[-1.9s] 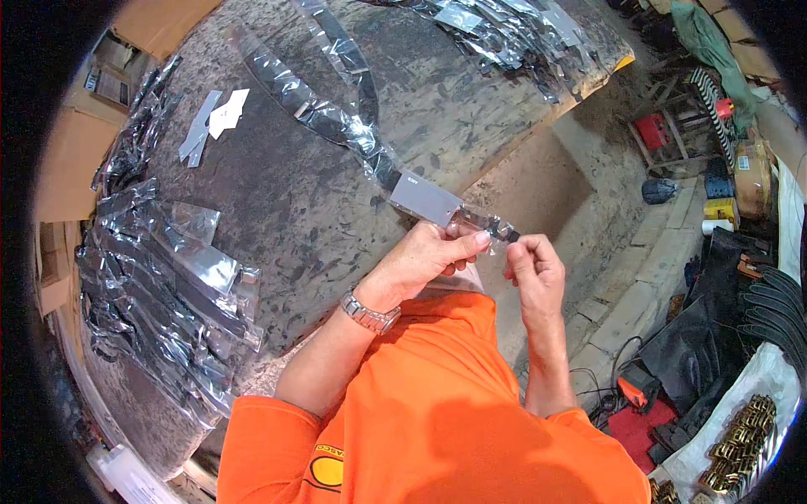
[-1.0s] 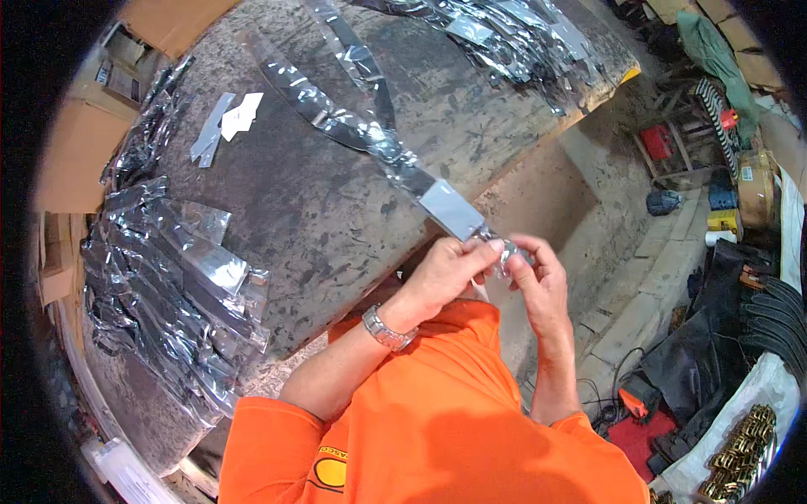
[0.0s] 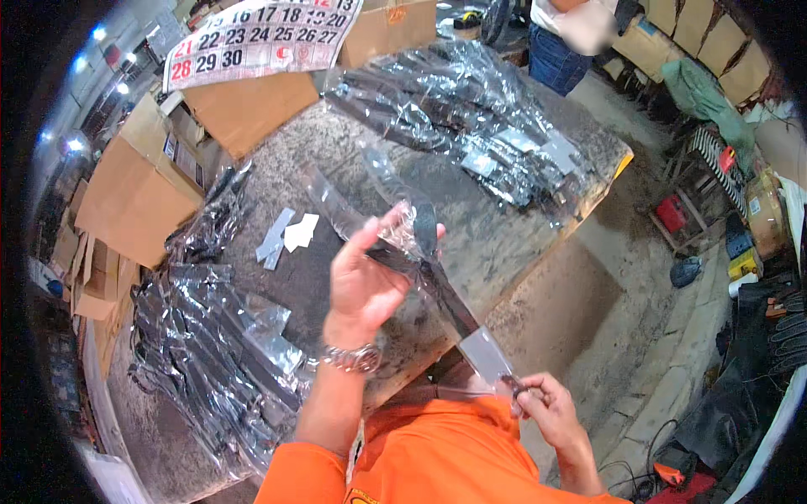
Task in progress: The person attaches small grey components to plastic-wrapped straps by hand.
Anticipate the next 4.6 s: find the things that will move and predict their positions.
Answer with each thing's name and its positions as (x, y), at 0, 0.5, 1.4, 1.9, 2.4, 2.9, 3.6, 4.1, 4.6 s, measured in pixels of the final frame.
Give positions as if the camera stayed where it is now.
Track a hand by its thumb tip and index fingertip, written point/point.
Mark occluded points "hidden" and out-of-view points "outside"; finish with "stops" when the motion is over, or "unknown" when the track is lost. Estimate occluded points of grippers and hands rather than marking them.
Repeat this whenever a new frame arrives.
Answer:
plastic-wrapped Y-shaped black strap with grey tag: (422, 262) (425, 32) (452, 132) (445, 144) hidden hidden hidden hidden hidden
plastic-wrapped Y-shaped black strap: hidden hidden hidden hidden hidden hidden (142, 322) (159, 229) (234, 85)
left hand: (372, 220)/(408, 206) outside (450, 123)/(419, 100) (461, 137)/(431, 107) (274, 233)/(268, 227) (202, 329)/(194, 343) (105, 309)/(110, 305) unknown
right hand: (521, 396)/(518, 386) (558, 291)/(554, 268) (525, 182)/(526, 176) (449, 256)/(453, 229) (460, 245)/(461, 226) (459, 249)/(461, 230) (447, 251)/(451, 231) stops

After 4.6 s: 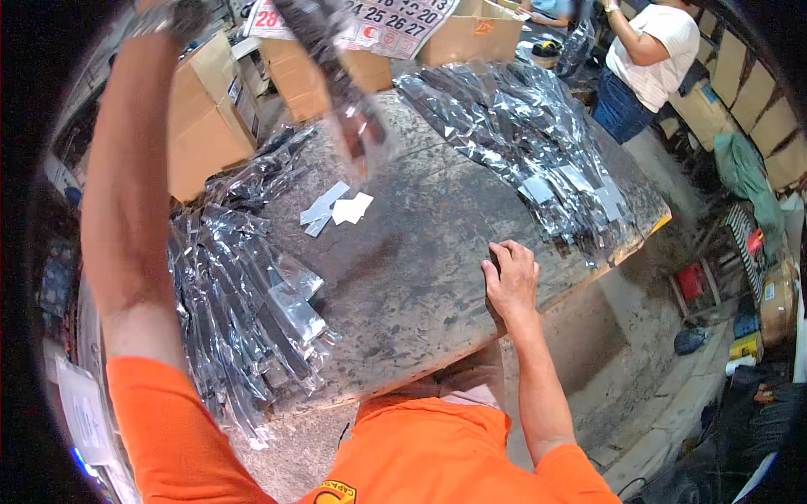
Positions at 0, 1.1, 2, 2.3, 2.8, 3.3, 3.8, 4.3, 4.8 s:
plastic-wrapped Y-shaped black strap: (322, 50) (432, 193) (429, 207) stops
small grey card tag with white back: hidden hidden hidden hidden hidden hidden (336, 190) (306, 187) (397, 263)
left hand: outside (455, 244)/(450, 232) (471, 273)/(471, 282) (466, 248)/(467, 254) (449, 225)/(421, 214) (348, 209)/(347, 193) (339, 201)/(325, 186) (312, 186)/(307, 186) (403, 265)/(399, 257)
right hand: (488, 263)/(495, 245) (470, 267)/(479, 243) (492, 310)/(492, 291) (489, 308)/(495, 291) (489, 304)/(486, 297) (513, 335)/(510, 327) (507, 343)/(505, 332) (494, 347)/(491, 339) (452, 320)/(444, 306)

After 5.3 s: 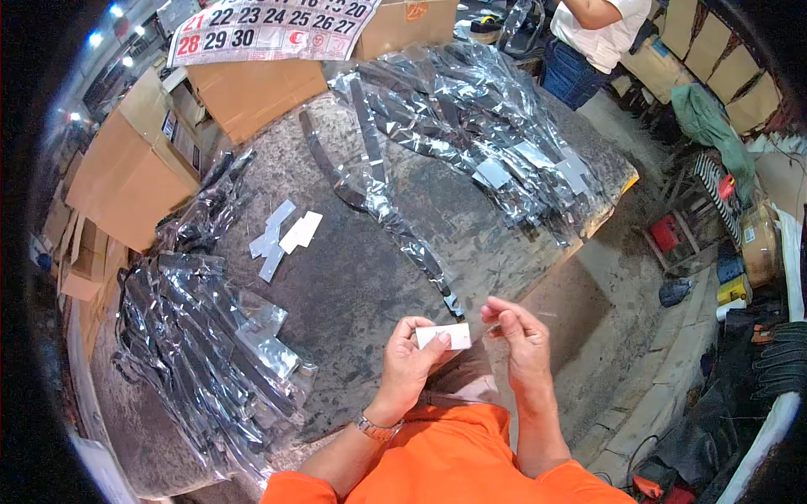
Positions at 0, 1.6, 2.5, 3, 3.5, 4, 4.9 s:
small grey card tag with white back: (444, 336) hidden hidden hidden hidden hidden (426, 335)
left hand: (441, 331)/(432, 325) (440, 299)/(438, 283) (404, 252)/(410, 257) (404, 258)/(410, 262) (410, 259)/(418, 266) (402, 296)/(397, 277) (411, 280)/(415, 273)
right hand: (501, 310)/(489, 302) (461, 309)/(455, 309) (462, 335)/(456, 337) (457, 308)/(455, 309) (443, 303)/(442, 303) (434, 299)/(430, 303) (472, 321)/(472, 308)

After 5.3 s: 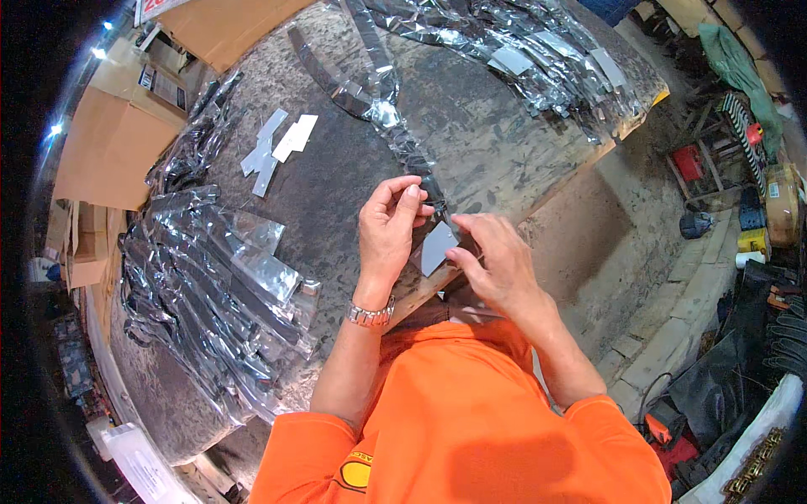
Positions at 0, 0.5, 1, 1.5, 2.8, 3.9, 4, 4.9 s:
small grey card tag with white back: (438, 248) (436, 248) (454, 222) (449, 220) (439, 243) (483, 208) (483, 207) (462, 192)
left hand: (412, 186)/(419, 181) (425, 198)/(428, 193) (443, 220)/(444, 215) (443, 223)/(443, 216) (435, 216)/(434, 208) (426, 159)/(450, 163) (428, 159)/(452, 163) (467, 185)/(468, 177)
right hand: (458, 249)/(461, 220) (460, 232)/(460, 228) (469, 212)/(474, 207) (464, 216)/(468, 210) (454, 228)/(450, 201) (504, 215)/(508, 204) (503, 213)/(507, 205) (489, 216)/(489, 194)

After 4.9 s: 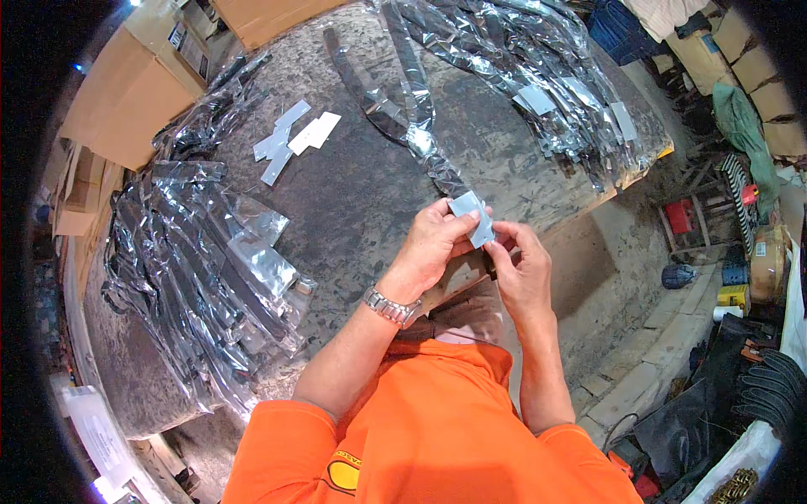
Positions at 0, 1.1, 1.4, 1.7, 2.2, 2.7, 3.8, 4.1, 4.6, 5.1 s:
plastic-wrapped Y-shaped black strap: (422, 142) (430, 140) (431, 142) (435, 145) (437, 146) (436, 146) (440, 148) (440, 140) (438, 147) (443, 146)
small grey card tag with white back: (472, 218) (471, 213) (473, 211) (485, 215) (492, 220) (488, 218) (480, 214) (481, 206) (473, 222) (476, 198)
left hand: (477, 212)/(479, 205) (462, 204)/(462, 196) (468, 202)/(466, 194) (478, 208)/(479, 198) (488, 220)/(482, 191) (493, 220)/(487, 198) (458, 198)/(459, 191) (463, 191)/(459, 193) (466, 196)/(459, 182) (484, 211)/(483, 198)
right hand: (492, 245)/(497, 224) (490, 239)/(495, 221) (493, 241)/(497, 229) (507, 232)/(510, 223) (514, 232)/(520, 224) (513, 229)/(517, 225) (498, 241)/(504, 228) (499, 234)/(504, 218) (490, 245)/(492, 227) (494, 235)/(498, 226)

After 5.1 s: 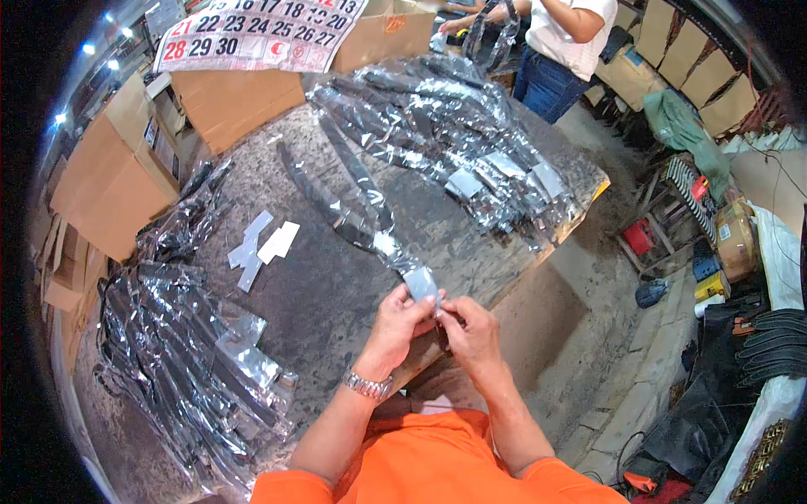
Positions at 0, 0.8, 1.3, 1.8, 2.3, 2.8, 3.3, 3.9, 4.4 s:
small grey card tag with white back: (422, 286) (431, 292) (436, 298) (419, 282) (428, 296) (424, 300) (415, 293) (424, 297) (441, 329)
left hand: (431, 296)/(429, 284) (444, 308)/(439, 298) (444, 306)/(446, 307) (430, 291)/(432, 291) (447, 317)/(449, 302) (439, 309)/(455, 305) (408, 287)/(437, 289) (447, 309)/(452, 297) (341, 216)/(389, 213)
right hand: (444, 314)/(445, 306) (457, 335)/(463, 319) (464, 335)/(467, 316) (493, 341)/(489, 333) (459, 345)/(457, 342) (464, 342)/(460, 346) (476, 353)/(472, 355) (478, 349)/(471, 330) (490, 382)/(484, 368)

